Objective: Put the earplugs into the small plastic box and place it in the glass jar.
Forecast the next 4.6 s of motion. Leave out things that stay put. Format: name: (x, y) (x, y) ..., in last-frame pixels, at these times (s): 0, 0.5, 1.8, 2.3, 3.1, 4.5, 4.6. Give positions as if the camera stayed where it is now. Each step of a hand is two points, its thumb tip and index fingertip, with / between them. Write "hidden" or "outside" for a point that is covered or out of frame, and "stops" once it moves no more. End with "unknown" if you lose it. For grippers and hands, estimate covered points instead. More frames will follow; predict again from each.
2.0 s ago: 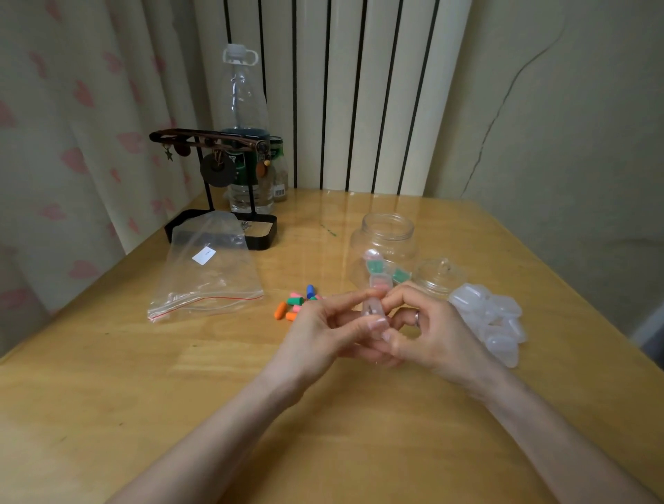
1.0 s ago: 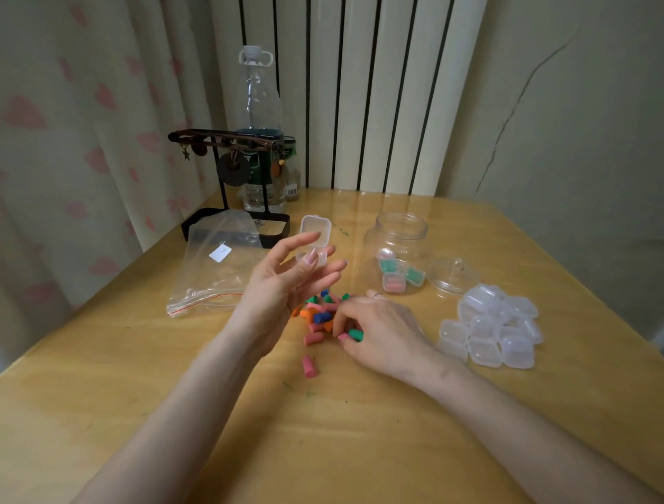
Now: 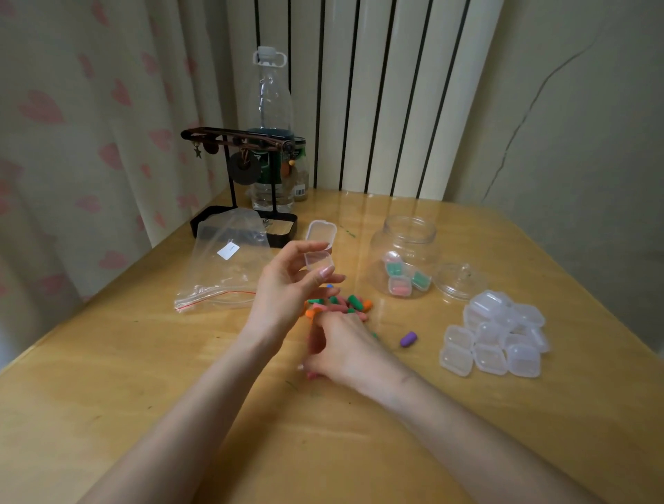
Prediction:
small clear plastic box: (319, 247) (359, 280) (371, 286) (420, 220) (417, 265) stops
small clear plastic box: (459, 338) (459, 338) (459, 338) (459, 338) (437, 297) (397, 315) (396, 316)
pink foam earplug: (365, 300) (375, 284) hidden hidden hidden hidden hidden
pink foam earplug: (312, 372) (365, 278) (364, 284) hidden hidden hidden hidden
left hand: (331, 269)/(327, 249) (367, 303)/(357, 249) (375, 291)/(368, 291) (349, 275)/(360, 284) (378, 313)/(385, 293) (401, 333)/(409, 296) (406, 336)/(407, 300)
right hand: (299, 363)/(306, 348) (371, 275)/(363, 267) (364, 290)/(361, 273) (415, 216)/(419, 202) (433, 316)/(427, 267) (400, 339)/(390, 315) (398, 339)/(393, 319)

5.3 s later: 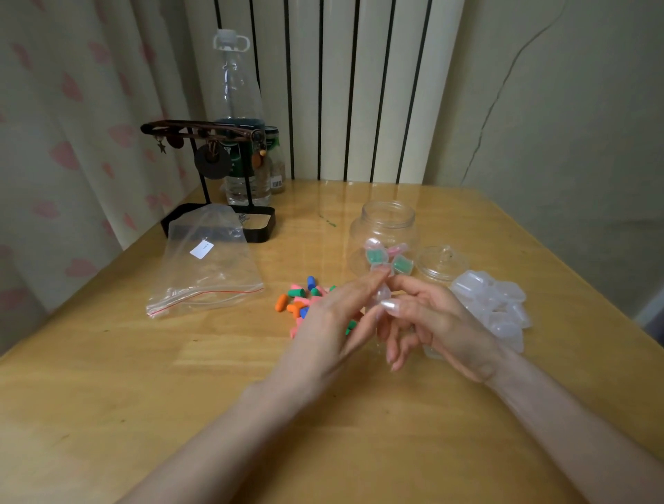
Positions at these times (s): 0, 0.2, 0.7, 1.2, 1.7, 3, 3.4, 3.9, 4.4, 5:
small clear plastic box: (381, 295) (381, 292) (385, 303) (345, 292) (288, 280) (341, 304) (349, 318) (348, 317) (349, 313) (367, 315)
green foam earplug: (344, 334) (344, 334) (344, 334) (344, 334) (347, 332) (372, 276) (353, 314) (343, 320) (347, 314) hidden
green foam earplug: (348, 326) (348, 326) (348, 326) (348, 326) hidden (347, 305) (359, 323) (355, 321) (355, 315) hidden
left hand: (388, 304)/(389, 264) (382, 299)/(391, 255) (384, 309)/(387, 292) (314, 244)/(352, 250) (251, 239)/(305, 254) (309, 252)/(355, 264) (329, 260)/(367, 280) (331, 261)/(370, 277) (356, 270)/(368, 270) (379, 301)/(379, 301)
right hand: (381, 307)/(364, 299) (380, 300)/(360, 310) (380, 317)/(366, 313) (366, 307)/(355, 292) (341, 339)/(344, 326) (367, 283)/(365, 263) (354, 305)/(359, 297) (344, 307)/(335, 297) (356, 304)/(373, 310) (364, 326)/(344, 297)

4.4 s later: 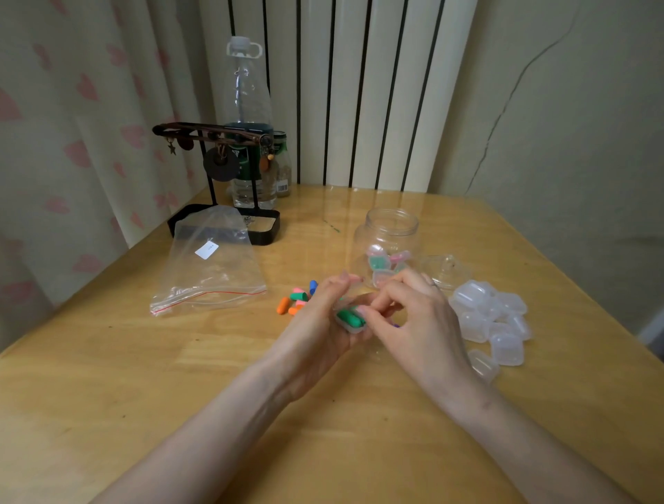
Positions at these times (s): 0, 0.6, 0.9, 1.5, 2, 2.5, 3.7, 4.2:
small clear plastic box: (351, 318) (368, 321) (413, 203) (362, 266) stops
small clear plastic box: (439, 354) (439, 354) (439, 354) (438, 353) (379, 315) (379, 317) (373, 279) (275, 235)
left hand: (358, 276)/(371, 276) (380, 308)/(381, 308) (331, 271)/(327, 272) (333, 297)/(341, 304) (385, 310)/(396, 304) (382, 317)/(399, 298) (349, 285)/(373, 269) (273, 241)/(269, 225)
right hand: (357, 309)/(374, 316) (365, 332)/(346, 302) (403, 212)/(414, 192) (435, 392)/(415, 349) (374, 335)/(370, 292) (382, 331)/(369, 296) (415, 289)/(403, 266) (376, 299)/(372, 295)

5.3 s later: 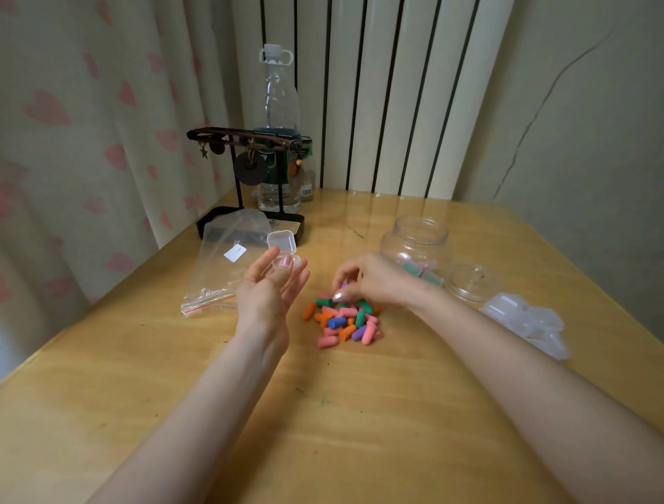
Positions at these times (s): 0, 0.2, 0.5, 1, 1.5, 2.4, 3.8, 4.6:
small clear plastic box: (281, 253) (283, 253) (286, 254) (350, 271) (386, 288) (380, 291) (444, 213) (403, 274)
purple foam earplug: (343, 288) (372, 307) (390, 309) (395, 300) (402, 291) (375, 291) hidden hidden
purple foam earplug: (359, 333) (359, 333) (359, 333) (393, 295) (387, 295) (383, 304) hidden hidden
left hand: (293, 262)/(284, 246) (292, 262)/(284, 247) (295, 264)/(287, 249) (356, 290)/(352, 261) (392, 311)/(380, 285) (389, 311)/(370, 299) (371, 287)/(370, 287) (361, 292)/(372, 291)
right hand: (332, 296)/(333, 293) (363, 323)/(359, 308) (382, 324)/(378, 316) (386, 306)/(390, 296) (388, 282)/(398, 272) (378, 289)/(375, 288) (431, 218)/(439, 204) (483, 319)/(478, 302)

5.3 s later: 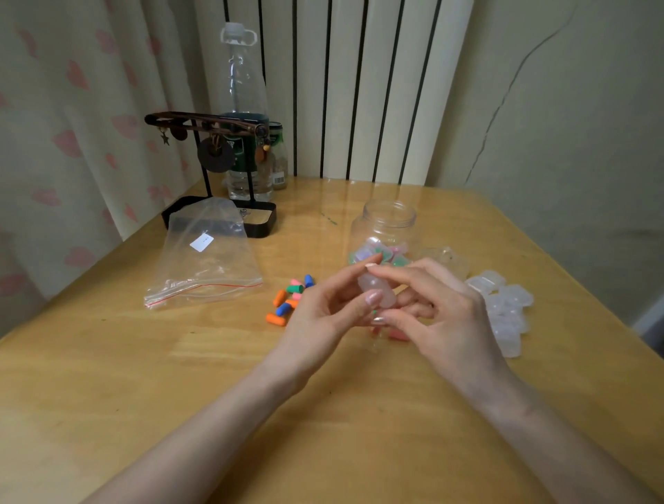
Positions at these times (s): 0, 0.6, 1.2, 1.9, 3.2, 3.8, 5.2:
small clear plastic box: (377, 290) (387, 303) (397, 316) (391, 320) (243, 227) (314, 269) (341, 230)
pink foam earplug: hidden hidden hidden hidden (324, 293) (329, 273) hidden
left hand: (381, 292)/(386, 257) (394, 292)/(415, 283) (392, 321)/(407, 295) (392, 331)/(405, 295) (267, 233)/(273, 237) (346, 288)/(331, 258) (325, 249)/(340, 263)
right hand: (378, 311)/(370, 267) (370, 333)/(376, 288) (395, 333)/(380, 296) (389, 343)/(388, 306) (312, 299)/(313, 287) (331, 271)/(327, 270) (340, 241)/(337, 218)

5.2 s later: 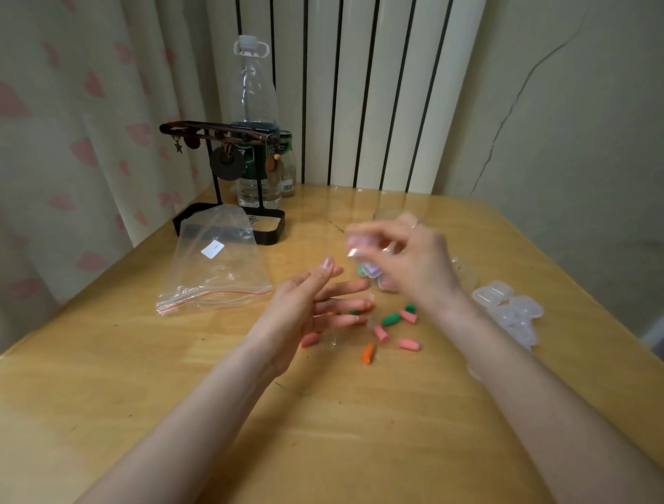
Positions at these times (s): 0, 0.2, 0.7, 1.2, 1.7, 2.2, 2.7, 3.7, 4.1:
small clear plastic box: (363, 245) (420, 190) (409, 267) stops
small clear plastic box: hidden (467, 314) (467, 314) (464, 314) (388, 313) (396, 325) (405, 338) (398, 329) (394, 325)
left hand: (336, 259)/(350, 272) (321, 264)/(331, 272) (323, 276)/(336, 279) (329, 280)/(342, 286) (369, 301)/(380, 303) (410, 324)/(399, 303) (410, 336)/(414, 305) (417, 331)/(408, 313) (394, 305)/(407, 295)
right hand: (352, 250)/(349, 228) (410, 193)/(414, 184) (460, 289)/(450, 284) (450, 336)/(439, 300) (386, 338)/(367, 279) (399, 343)/(375, 306) (405, 349)/(383, 310) (394, 335)/(378, 310) (394, 337)/(377, 299)

